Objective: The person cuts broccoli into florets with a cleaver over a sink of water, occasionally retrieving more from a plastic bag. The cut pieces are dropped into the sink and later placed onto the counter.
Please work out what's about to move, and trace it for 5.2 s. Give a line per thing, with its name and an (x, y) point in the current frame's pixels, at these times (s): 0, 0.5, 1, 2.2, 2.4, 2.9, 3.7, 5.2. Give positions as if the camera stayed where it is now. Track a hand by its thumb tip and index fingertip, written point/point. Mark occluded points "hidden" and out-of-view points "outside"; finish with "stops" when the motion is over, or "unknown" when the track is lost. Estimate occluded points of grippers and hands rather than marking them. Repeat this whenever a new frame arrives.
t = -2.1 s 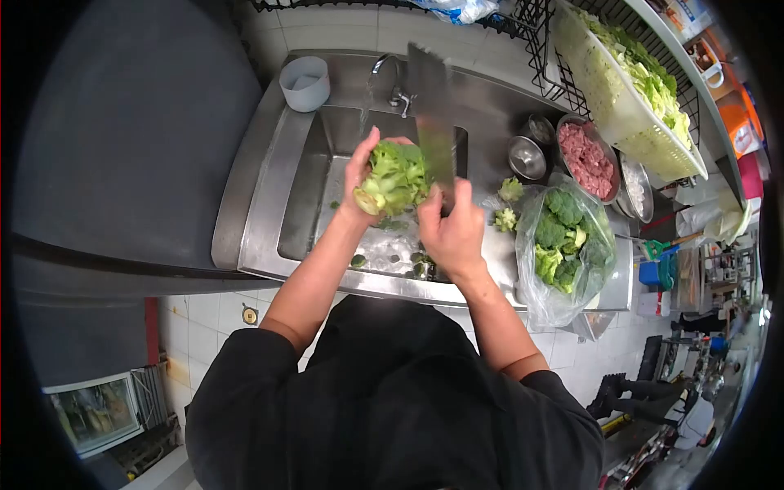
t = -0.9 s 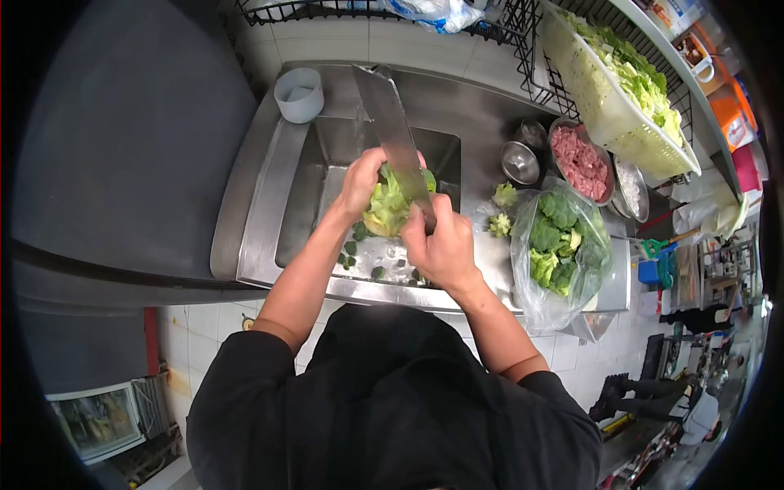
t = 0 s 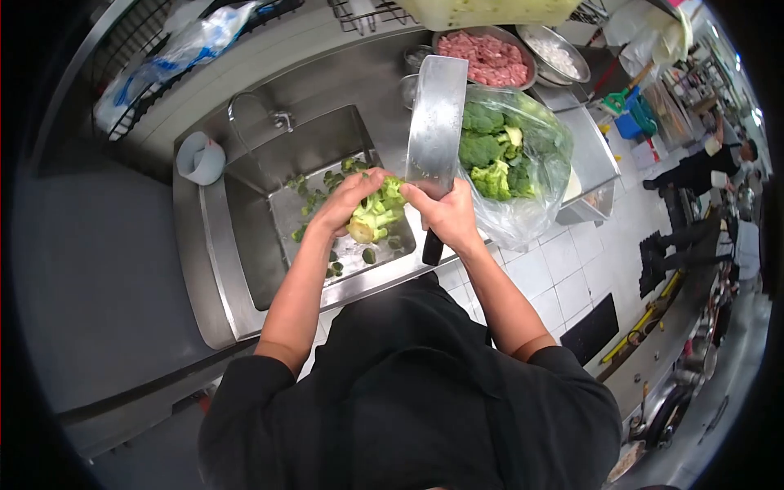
steel cleaver: (436, 137) (452, 150) (403, 198) (348, 160) (325, 159) (293, 145) (312, 155) (346, 168)
broccoli head: (377, 208) (395, 214) (388, 228) (269, 167) (284, 175) (275, 192) (293, 213) (347, 191)
left hand: (379, 170)/(396, 182) (410, 198)/(415, 183) (414, 193)/(419, 174) (243, 170)/(270, 151) (255, 164)/(279, 149) (240, 179)/(261, 164) (278, 213)/(288, 202) (349, 196)/(343, 174)
right hand: (404, 192)/(404, 194) (441, 197)/(444, 191) (468, 193)/(465, 182) (391, 191)/(391, 177) (353, 205)/(356, 191) (314, 194)/(319, 185) (336, 198)/(344, 184) (380, 203)/(378, 181)

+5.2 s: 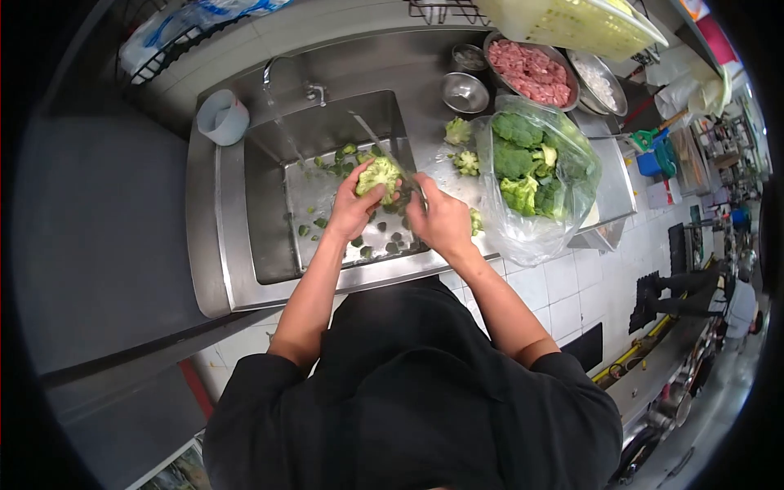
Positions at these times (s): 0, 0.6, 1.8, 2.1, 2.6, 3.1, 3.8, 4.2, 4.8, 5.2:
steel cleaver: (387, 157) (288, 164) (258, 139) (285, 133) (255, 151) (358, 147) (466, 117) (557, 103) (360, 164) (242, 160)
broccoli head: (379, 179) (320, 183) (276, 183) (264, 180) (282, 193) (346, 206) hidden hidden hidden hidden
light green broccoli head: (519, 195) (519, 195) (519, 195) (519, 195) (519, 195) (519, 195) (509, 186) (501, 180) (281, 183) (259, 199)
left hand: (383, 186)/(379, 161) (319, 196)/(312, 164) (267, 197)/(258, 164) (243, 190)/(256, 160) (271, 210)/(279, 166) (293, 186)/(291, 185) (539, 240)/(544, 221) (529, 196)/(521, 169) (228, 201)/(260, 162) (229, 220)/(247, 180)
right hand: (415, 199)/(418, 176) (329, 205)/(329, 172) (281, 197)/(282, 172) (301, 189)/(306, 161) (282, 211)/(290, 179) (369, 192)/(381, 176) (497, 132)/(483, 107) (574, 182)/(581, 165) (374, 217)/(381, 202) (249, 232)/(249, 213)

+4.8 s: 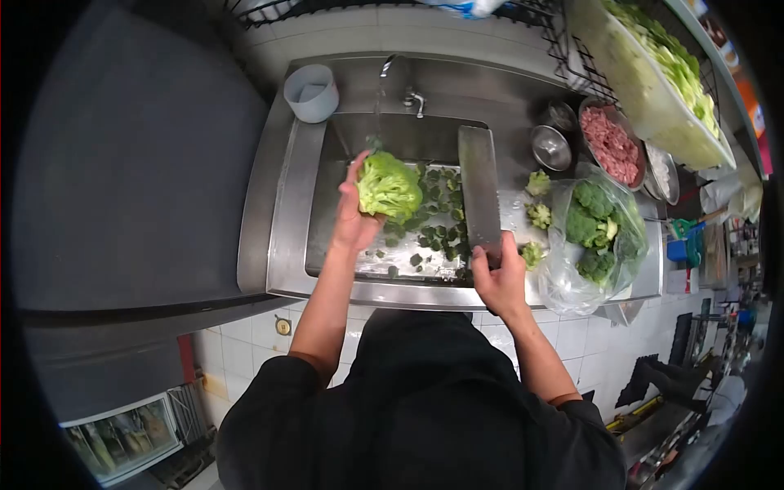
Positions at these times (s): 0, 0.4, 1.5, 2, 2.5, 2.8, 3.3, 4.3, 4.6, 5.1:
steel cleaver: (480, 196) (393, 155) (356, 135) (469, 124) (387, 167) (368, 148) (427, 127) (489, 130) (350, 136) (383, 136)
light green broccoli head: (388, 186) (355, 193) (369, 187) (334, 163) (364, 184) (374, 188) (376, 190) (364, 185) (367, 192) (372, 193)
left hand: (337, 187)/(371, 156) (331, 208)/(350, 170) (364, 225)/(372, 150) (274, 178)/(348, 135) (339, 155)/(360, 157) (353, 148)/(373, 153) (346, 144)/(378, 148) (344, 175)/(373, 167) (355, 171)/(380, 169) (356, 170)/(382, 166)
right hand: (479, 250)/(490, 238) (374, 233)/(385, 215) (383, 217)/(391, 192) (444, 193)/(456, 179) (395, 232)/(403, 216) (392, 210)/(397, 194) (400, 218)/(414, 199) (408, 211)/(430, 195) (375, 212)/(384, 193) (390, 217)/(400, 201)

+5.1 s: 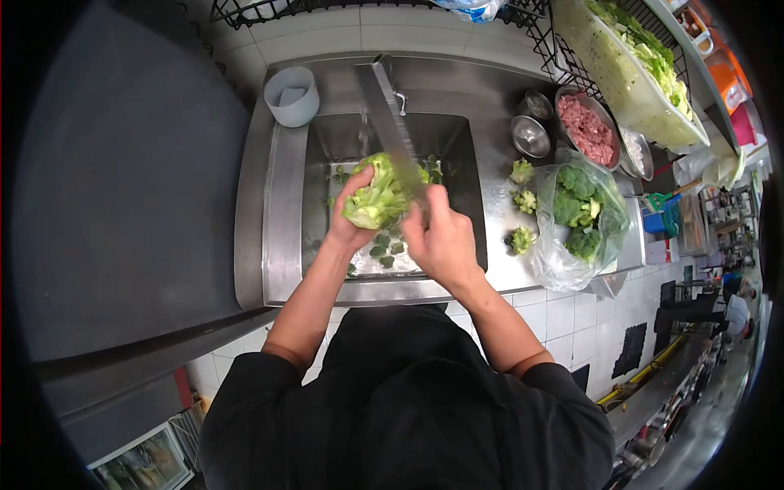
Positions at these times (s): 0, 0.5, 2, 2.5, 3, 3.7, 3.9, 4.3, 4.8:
steel cleaver: (394, 135) (391, 134) (458, 211) (525, 204) (526, 193) (456, 209) (520, 200) (491, 214) (425, 167)
light green broccoli head: (380, 192) (376, 190) (459, 191) (524, 206) (478, 207) (483, 194) (503, 218) (504, 210) (439, 204)
left hand: (364, 170)/(390, 165) (358, 171)/(392, 162) (430, 174)/(440, 185) (499, 191)/(496, 201) (481, 206)/(481, 189) (477, 205)/(485, 194) (500, 209)/(508, 212) (504, 233)/(503, 194) (455, 222)/(442, 194)
right hand: (406, 215)/(416, 197) (400, 213)/(411, 195) (485, 260)/(489, 248) (535, 242)/(535, 235) (520, 233)/(526, 219) (504, 230)/(510, 219) (538, 243)/(544, 237) (523, 246)/(535, 226) (468, 211)/(468, 187)

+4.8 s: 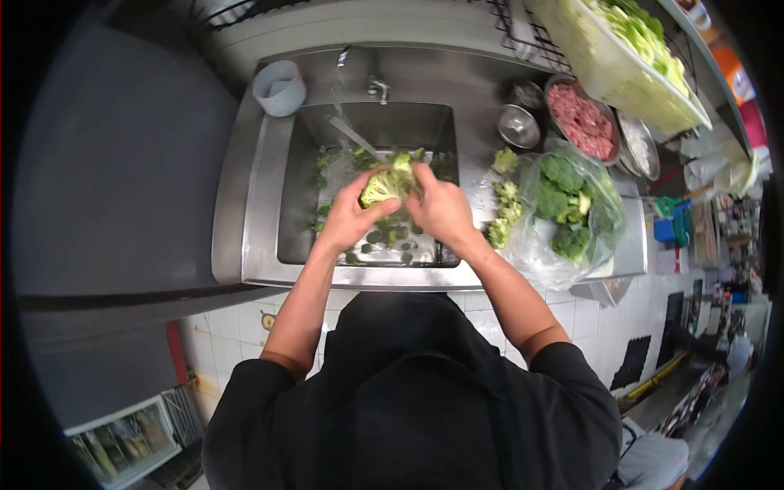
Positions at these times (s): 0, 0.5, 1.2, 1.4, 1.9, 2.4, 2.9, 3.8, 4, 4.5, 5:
steel cleaver: (370, 149) (316, 162) (359, 130) (311, 183) (378, 125) (497, 180) (606, 276) (589, 277) (586, 274) (540, 233) (443, 134)
light green broccoli head: (383, 186) (342, 168) (332, 169) (346, 168) (356, 172) hidden hidden hidden hidden hidden hidden
large broccoli head: (562, 173) (562, 173) (562, 173) (562, 173) (562, 173) (562, 173) (566, 180) (576, 213) (573, 209) (408, 148) (369, 196)
small broccoli head: (552, 202) (552, 202) (552, 202) (552, 202) (552, 202) (552, 202) (552, 202) (552, 236) (541, 238) (536, 235) (536, 235)
left hand: (398, 204)/(390, 177) (352, 183)/(332, 149) (343, 178)/(341, 151) (357, 187)/(354, 152) (347, 181)/(356, 162) (426, 182)/(422, 176) (570, 201)/(580, 182) (578, 222)/(593, 210) (584, 195)/(585, 184) (379, 152)/(420, 140) (342, 187)/(361, 172)
right hand: (416, 194)/(416, 169) (360, 198)/(360, 165) (382, 181)/(386, 157) (364, 199)/(363, 168) (378, 181)/(382, 161) (486, 226)/(494, 213) (588, 307)/(590, 296) (567, 298)/(568, 292) (564, 295)/(566, 290) (526, 271)/(533, 262) (427, 219)/(443, 199)

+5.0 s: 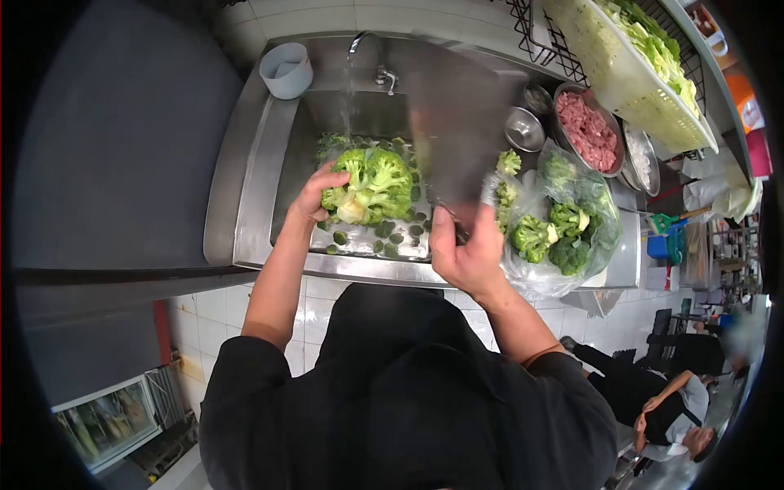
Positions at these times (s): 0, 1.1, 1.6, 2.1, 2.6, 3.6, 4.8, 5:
steel cleaver: (456, 129) (512, 190) (404, 121) (402, 101) (418, 93) (396, 86) (328, 107) (347, 112)
large broccoli head: (370, 186) (454, 197) (387, 185) (345, 170) (331, 141) (331, 166) (327, 160) (338, 161)
left hand: (344, 174)/(364, 161) (451, 190)/(452, 177) (375, 172)/(395, 150) (306, 166)/(337, 154) (277, 136)/(335, 117) (300, 140)/(330, 136) (305, 138)/(329, 131) (314, 134)/(338, 132)
right hand: (432, 214)/(451, 194) (509, 239)/(516, 230) (428, 204)/(438, 190) (361, 187)/(376, 167) (393, 155)/(407, 142) (359, 165)/(372, 157) (341, 184)/(351, 165) (351, 179)/(365, 166)

